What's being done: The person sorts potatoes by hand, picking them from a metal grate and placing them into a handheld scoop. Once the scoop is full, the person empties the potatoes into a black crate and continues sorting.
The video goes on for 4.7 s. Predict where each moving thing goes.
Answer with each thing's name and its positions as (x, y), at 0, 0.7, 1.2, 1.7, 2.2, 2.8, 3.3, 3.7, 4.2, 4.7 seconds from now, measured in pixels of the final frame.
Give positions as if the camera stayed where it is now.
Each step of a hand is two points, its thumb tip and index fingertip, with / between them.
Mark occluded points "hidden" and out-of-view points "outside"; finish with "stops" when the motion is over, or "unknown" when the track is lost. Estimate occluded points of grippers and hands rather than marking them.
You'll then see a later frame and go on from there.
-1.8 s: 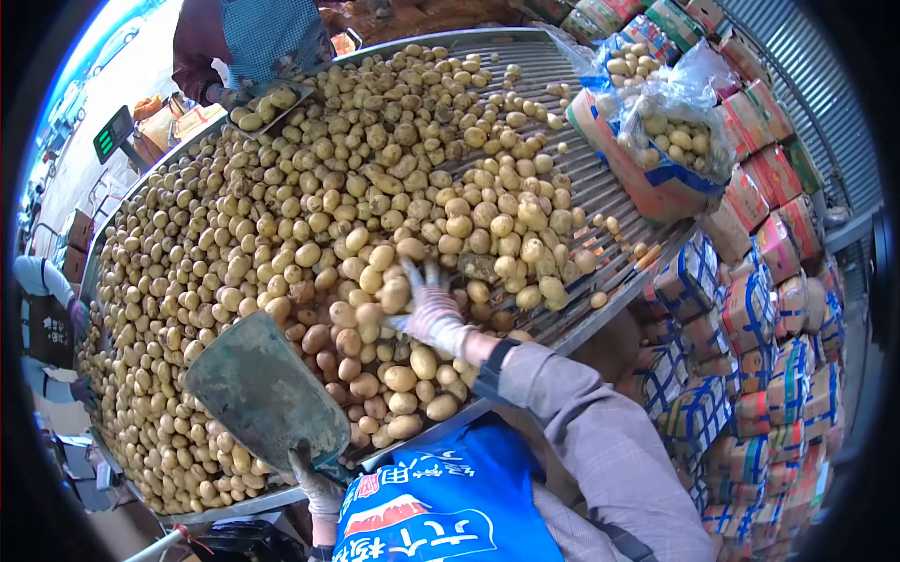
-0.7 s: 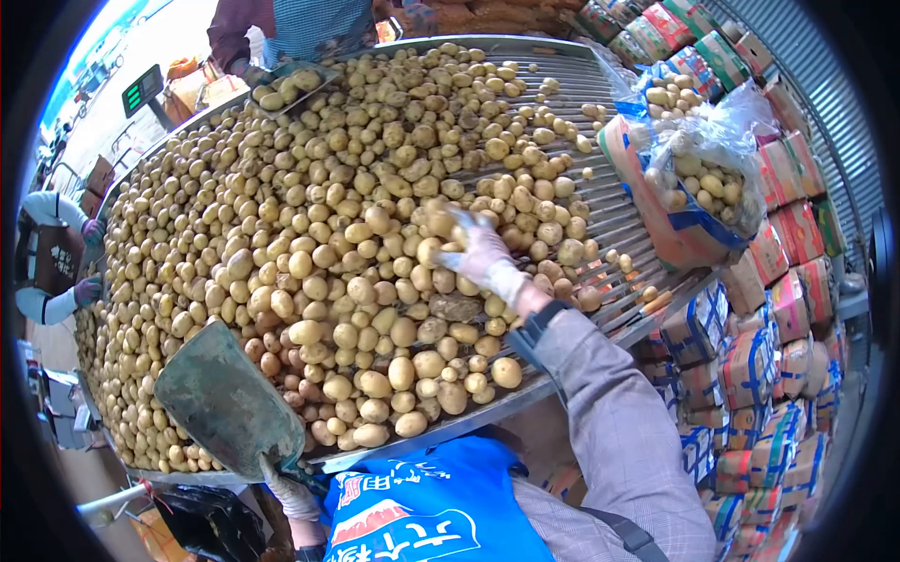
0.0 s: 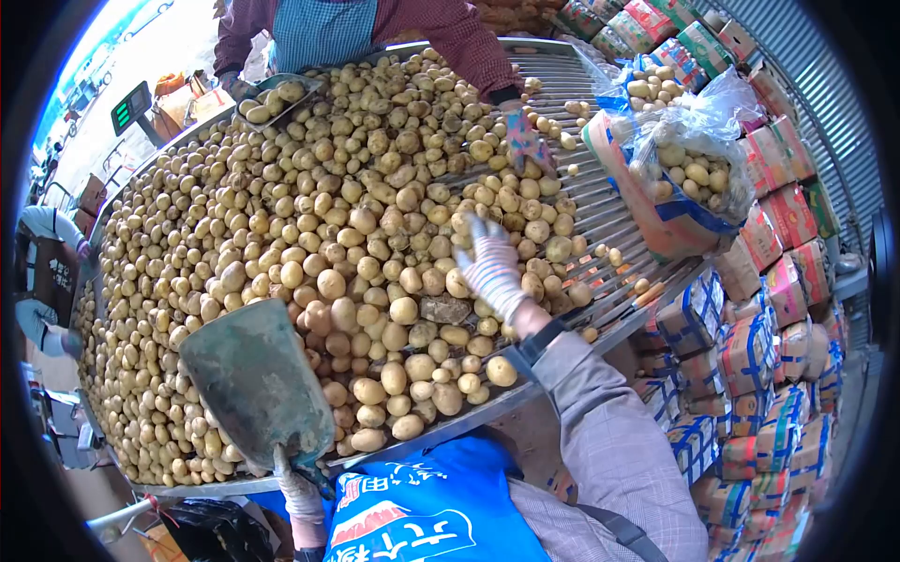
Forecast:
green metal scoop: (257, 384) (303, 355) (317, 347) (337, 350) (344, 354) (345, 344) (354, 340) (362, 339) (382, 342) (350, 331)
round blemished potato: hidden hidden (561, 218) (542, 233) (418, 329) (352, 357) (351, 378) (356, 373) (376, 370) (350, 375)
oval yellow potato: hidden hidden hidden hidden hidden hidden hidden (573, 247) (422, 309) (373, 327)
oval yellow potato: hidden hidden hidden hidden hidden hidden (553, 253) (546, 246) (412, 290) (341, 341)
left hand: (274, 445)/(302, 439) (301, 419)/(322, 404) (307, 411)/(314, 394) (318, 409)/(327, 397) (323, 419)/(324, 407) (319, 408)/(326, 400) (324, 403)/(328, 387) (327, 399)/(332, 384) (349, 398)/(351, 380) (322, 392)/(324, 378)
right hand: (453, 253)/(466, 214) (497, 220)/(520, 183) (533, 233)/(551, 205) (550, 229)/(542, 215) (397, 350)/(404, 303) (469, 340)/(486, 308) (542, 265)/(559, 238) (597, 234)/(559, 230) (406, 334)/(408, 288) (547, 313)/(564, 284)

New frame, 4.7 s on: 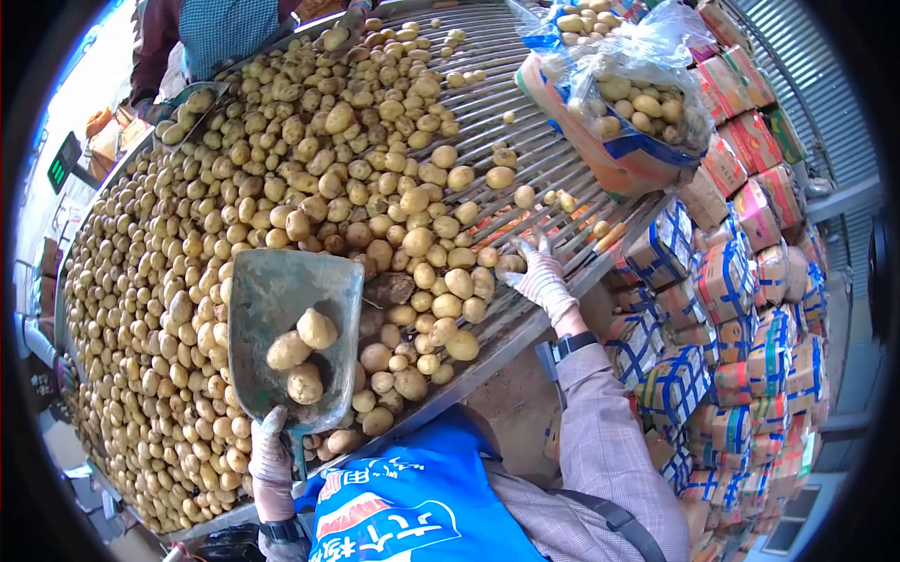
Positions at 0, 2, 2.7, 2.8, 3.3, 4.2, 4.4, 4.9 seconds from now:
green metal scoop: (294, 339) outside outside outside (142, 481) (126, 459) (131, 448) (155, 435)
left hand: (281, 409)/(282, 392) outside outside outside (182, 515)/(185, 496) (163, 500)/(168, 481) (168, 494)/(174, 477) (189, 494)/(192, 477)
right hand: (500, 275)/(514, 241) (370, 315)/(341, 293) (232, 481)/(187, 428) (231, 483)/(183, 428) (174, 464)/(151, 406) unknown

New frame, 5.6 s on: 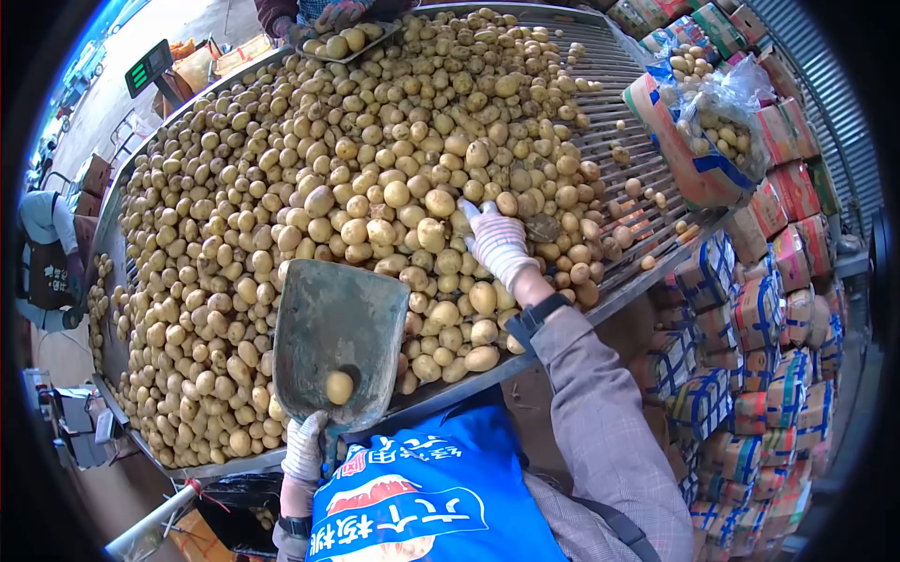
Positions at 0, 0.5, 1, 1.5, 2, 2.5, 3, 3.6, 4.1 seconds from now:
green metal scoop: (339, 341) (338, 344) (317, 353) (282, 360) (310, 350) (307, 356) (311, 363) (239, 345) (248, 334)
small yellow potato: (339, 386) (335, 370) (301, 381) (277, 389) (297, 378) (296, 383) (298, 390) (236, 370) (245, 361)
small yellow potato: hidden (312, 354) (328, 393) (304, 390) (326, 381) (325, 385) (327, 394) (257, 373) (265, 367)
oval tan potato: hidden (478, 295) (319, 349) (285, 362) (311, 351) (310, 356) (313, 364) (245, 339) (238, 352)
yellow potato with dark spots: hidden hidden hidden hidden (424, 223) (415, 268) (431, 286) (318, 322) (288, 391)
left hand: (322, 416)/(326, 400) (320, 417)/(326, 401) (307, 425)/(316, 411) (288, 435)/(299, 431) (306, 424)/(314, 413) (306, 429)/(315, 421) (311, 437)/(315, 421) (242, 405)/(253, 402) (284, 404)/(271, 380)
right hand: (463, 237)/(466, 201) (476, 316)/(474, 278) (406, 279)/(428, 209) (346, 316)/(327, 276) (430, 215)/(425, 203) (427, 266)/(410, 230) (435, 253)/(411, 260) (305, 351)/(301, 304) (277, 396)/(270, 377)

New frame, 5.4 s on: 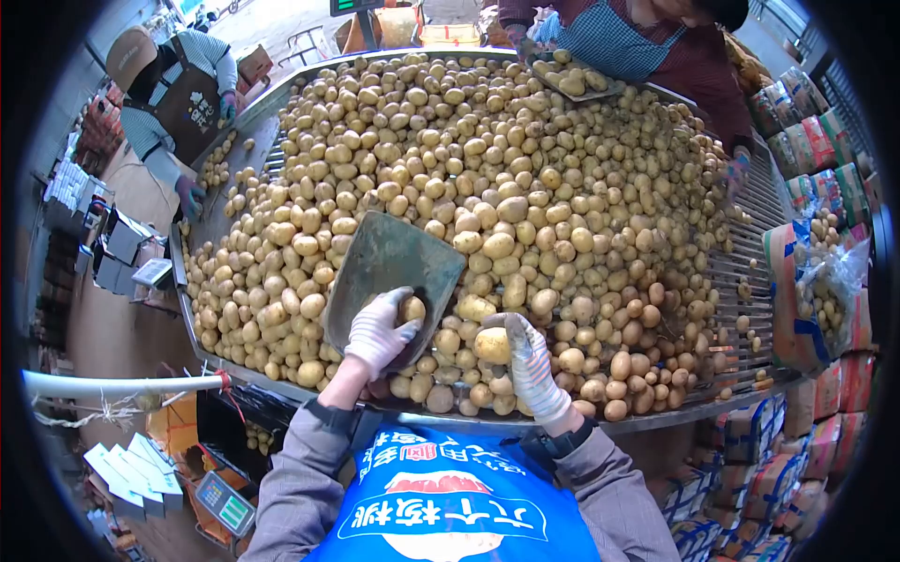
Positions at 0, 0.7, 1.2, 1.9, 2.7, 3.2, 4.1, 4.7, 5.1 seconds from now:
green metal scoop: (392, 281) (392, 281) (399, 300) (395, 328) (361, 288) (382, 275) (409, 284) (471, 284) (490, 267)
small yellow potato: (372, 307) (372, 307) (373, 317) (378, 353) (346, 313) (363, 297) (382, 304) (451, 310) (468, 296)
small yellow potato: (390, 323) (390, 323) (397, 330) (407, 359) (374, 320) (391, 308) (411, 318) (480, 321) (497, 310)
yellow potato with dark spots: (494, 346) (476, 315) (407, 302) (400, 327) (369, 288) (388, 274) (412, 283) (479, 286) (497, 271)
left hand: (417, 327)/(409, 292) (335, 367)/(317, 361) (364, 359)/(366, 369) (379, 399)/(385, 415) (344, 362)/(351, 378) (354, 345)/(362, 366) (374, 355)/(377, 372) (449, 364)/(447, 389) (466, 349)/(464, 373)
right hand: (511, 319)/(486, 325) (468, 316)/(471, 292) (506, 281)/(508, 256) (507, 281)/(516, 232) (529, 235)/(546, 207) (511, 241)/(524, 213) (601, 286)/(595, 275) (635, 293)/(666, 244) (592, 296)/(612, 248)

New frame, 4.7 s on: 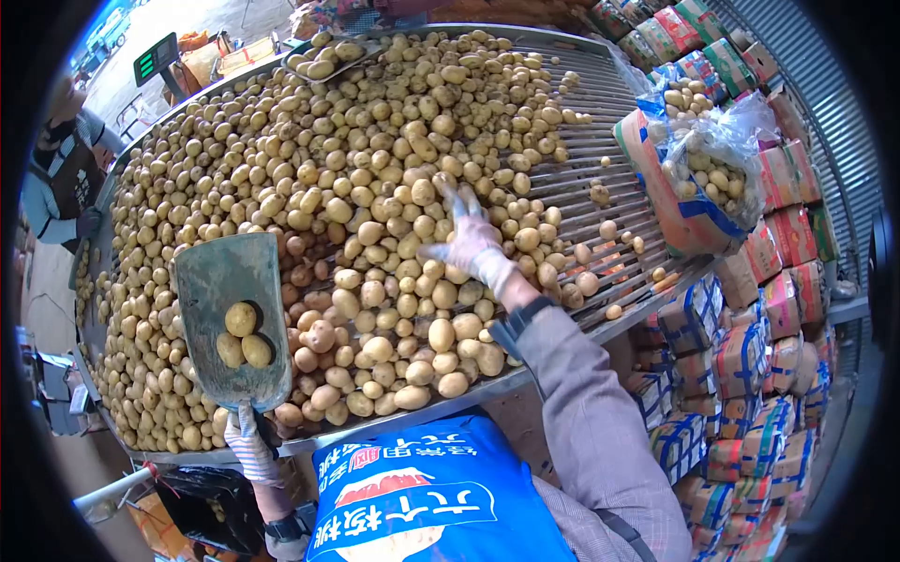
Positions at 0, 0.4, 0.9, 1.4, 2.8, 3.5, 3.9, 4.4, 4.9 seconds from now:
green metal scoop: (233, 320) (250, 296) (263, 294) (286, 291) (356, 316) (339, 339) (380, 345) (367, 335) (365, 332)
small yellow potato: (231, 350) (246, 329) (257, 327) (274, 320) (329, 335) (312, 359) (353, 367) (344, 352) (340, 349)
small yellow potato: (256, 350) (274, 331) (284, 329) (304, 325) (356, 356) (339, 380) (376, 386) (369, 375) (366, 372)
yellow potato with dark spots: (242, 319) (252, 299) (264, 296) (285, 292) (355, 320) (333, 341) (369, 346) (357, 333) (358, 329)
oval yellow potato: hidden hidden hidden hidden (323, 366) (308, 387) (341, 390) (333, 380) (332, 375)
round pale potato: hidden hidden hidden hidden (434, 287) (354, 366) (388, 372) (374, 357) (377, 353)
oval tan potato: hidden hidden hidden hidden hidden (434, 336) (324, 340) (303, 353) (302, 349)
left hand: (241, 399)/(254, 421) (247, 381)/(261, 402) (256, 379)/(269, 399) (272, 377)/(281, 393) (318, 388)/(325, 397) (302, 408)/(308, 418) (331, 410)/(335, 418) (323, 400)/(330, 412) (321, 397)/(329, 410)
right hand: (417, 256)/(442, 187) (369, 278)/(377, 219) (326, 372)/(308, 319) (407, 324)/(409, 284) (448, 286)/(426, 266) (429, 346)/(444, 317) (486, 331)/(508, 294) (516, 348)/(530, 322) (491, 373)/(497, 345)

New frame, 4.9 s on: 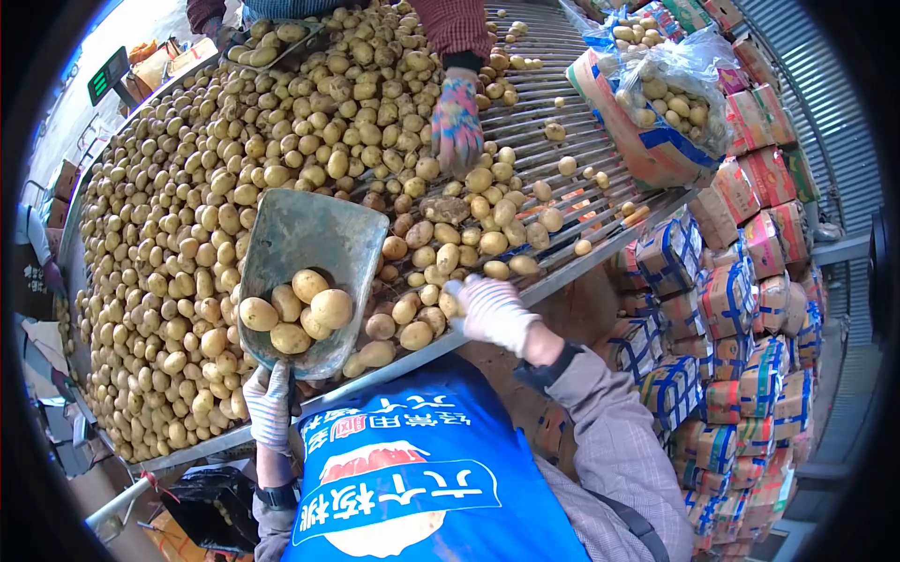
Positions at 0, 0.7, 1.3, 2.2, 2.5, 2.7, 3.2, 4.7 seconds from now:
green metal scoop: (311, 282) (287, 299) (226, 368) (240, 547) (230, 559) outside outside (161, 441)
small yellow potato: (287, 302) (259, 319) (227, 393) (255, 556) hidden hidden hidden hidden
small yellow potato: (315, 323) (284, 343) (257, 398) (256, 545) hidden hidden hidden hidden
yellow potato with dark spots: (309, 285) (284, 306) (237, 370) (241, 545) (231, 559) hidden hidden hidden
oval yellow potato: (290, 337) (259, 354) (247, 422) (269, 557) outside hidden hidden hidden
round pale potato: (332, 308) (308, 334) (268, 378) (243, 534) (233, 551) hidden hidden hidden
oval tan potato: (257, 313) (235, 326) (217, 413) outside outside hidden hidden hidden
large round tan potato: hidden (396, 264) (208, 277) (194, 529) (186, 537) (190, 553) outside hidden
large yellow potato: hidden (417, 314) (246, 324) (211, 528) (208, 554) hidden hidden hidden
left hand: (280, 361)/(292, 375) (253, 377)/(261, 381) (255, 446)/(267, 446) (279, 561)/(282, 557) outside outside outside (196, 489)/(212, 488)
right hand: (455, 318)/(459, 288) (419, 275)/(392, 268) (227, 249)/(198, 295) (184, 523)/(201, 531) (187, 541)/(178, 528) (196, 558)/(178, 544) outside (176, 415)/(141, 361)

